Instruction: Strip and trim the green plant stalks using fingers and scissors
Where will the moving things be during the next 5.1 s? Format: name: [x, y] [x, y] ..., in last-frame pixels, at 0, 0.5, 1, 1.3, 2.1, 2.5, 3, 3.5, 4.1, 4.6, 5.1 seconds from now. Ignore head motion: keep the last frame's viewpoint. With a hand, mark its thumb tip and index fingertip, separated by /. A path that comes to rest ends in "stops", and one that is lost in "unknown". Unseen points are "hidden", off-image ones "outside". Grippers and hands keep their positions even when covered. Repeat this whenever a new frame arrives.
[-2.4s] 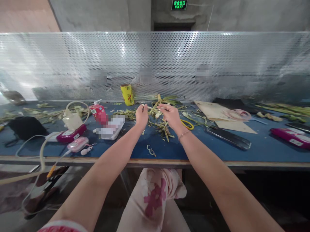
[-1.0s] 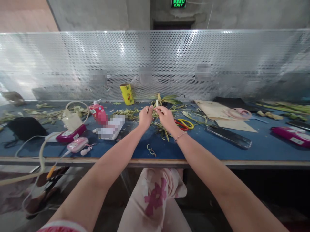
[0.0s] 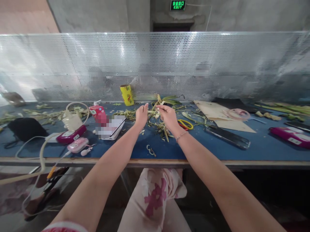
right hand: [158, 109]/[155, 106] [161, 107]/[158, 105] [159, 108]/[157, 105] [162, 107]/[160, 104] [169, 104]/[166, 100] [165, 105]/[161, 103] [166, 105]/[163, 102] [167, 105]/[163, 103] [163, 108]/[160, 107] [163, 106]/[161, 104] [165, 106]/[162, 105]

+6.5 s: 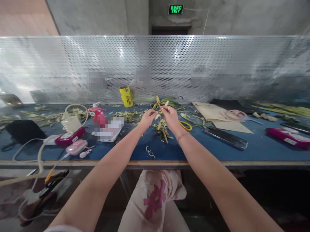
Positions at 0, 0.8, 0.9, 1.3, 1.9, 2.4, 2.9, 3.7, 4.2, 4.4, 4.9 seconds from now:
pale green leaf strip: [160, 110] [154, 110] [154, 110] [153, 114] [154, 111] [152, 111] [154, 110] [152, 111] [151, 112] [152, 111] [157, 110]
left hand: [157, 113]/[157, 115] [152, 108]/[152, 112] [151, 108]/[153, 111] [151, 111]/[151, 117] [151, 110]/[150, 116] [147, 108]/[148, 114] [150, 109]/[151, 114] [146, 108]/[148, 114] [145, 108]/[147, 113] [149, 109]/[149, 112] [155, 112]/[155, 114]
right hand: [162, 108]/[160, 107] [157, 112]/[155, 110] [158, 112]/[156, 111] [155, 115]/[154, 115] [155, 112]/[153, 112] [154, 112]/[152, 112] [156, 112]/[154, 111] [155, 112]/[153, 111] [154, 113]/[157, 116] [156, 111]/[157, 114] [159, 110]/[160, 115]

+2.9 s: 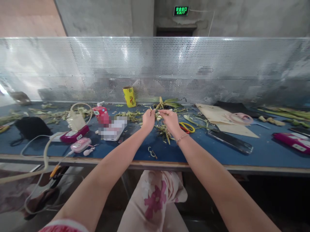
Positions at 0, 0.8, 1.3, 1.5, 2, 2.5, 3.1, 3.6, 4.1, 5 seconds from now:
pale green leaf strip: [157, 111] [155, 111] [154, 113] [155, 112] [160, 111] [159, 112] [158, 110] [158, 110] [157, 111] [160, 117]
right hand: [159, 113]/[158, 111] [158, 113]/[156, 112] [158, 114]/[160, 116] [159, 112]/[160, 114] [162, 111]/[164, 116] [160, 112]/[161, 114] stops

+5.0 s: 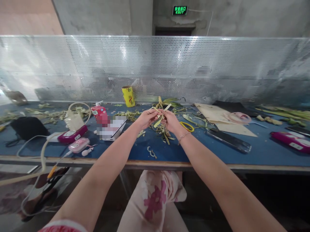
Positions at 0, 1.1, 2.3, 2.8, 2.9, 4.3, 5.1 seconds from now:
pale green leaf strip: [159, 117] [160, 113] [155, 110] [156, 112] [156, 111] [158, 112] [159, 111]
left hand: [159, 112]/[160, 112] [160, 115]/[155, 117] [154, 108]/[151, 111] [156, 111]/[155, 112] [158, 113]/[157, 114] [159, 117]/[157, 118] [158, 110]/[157, 115]
right hand: [160, 110]/[161, 113] [163, 106]/[160, 113] [165, 114]/[164, 107] [156, 117]/[153, 116] [158, 114]/[155, 114] [168, 105]/[161, 107] [160, 111]/[162, 109]

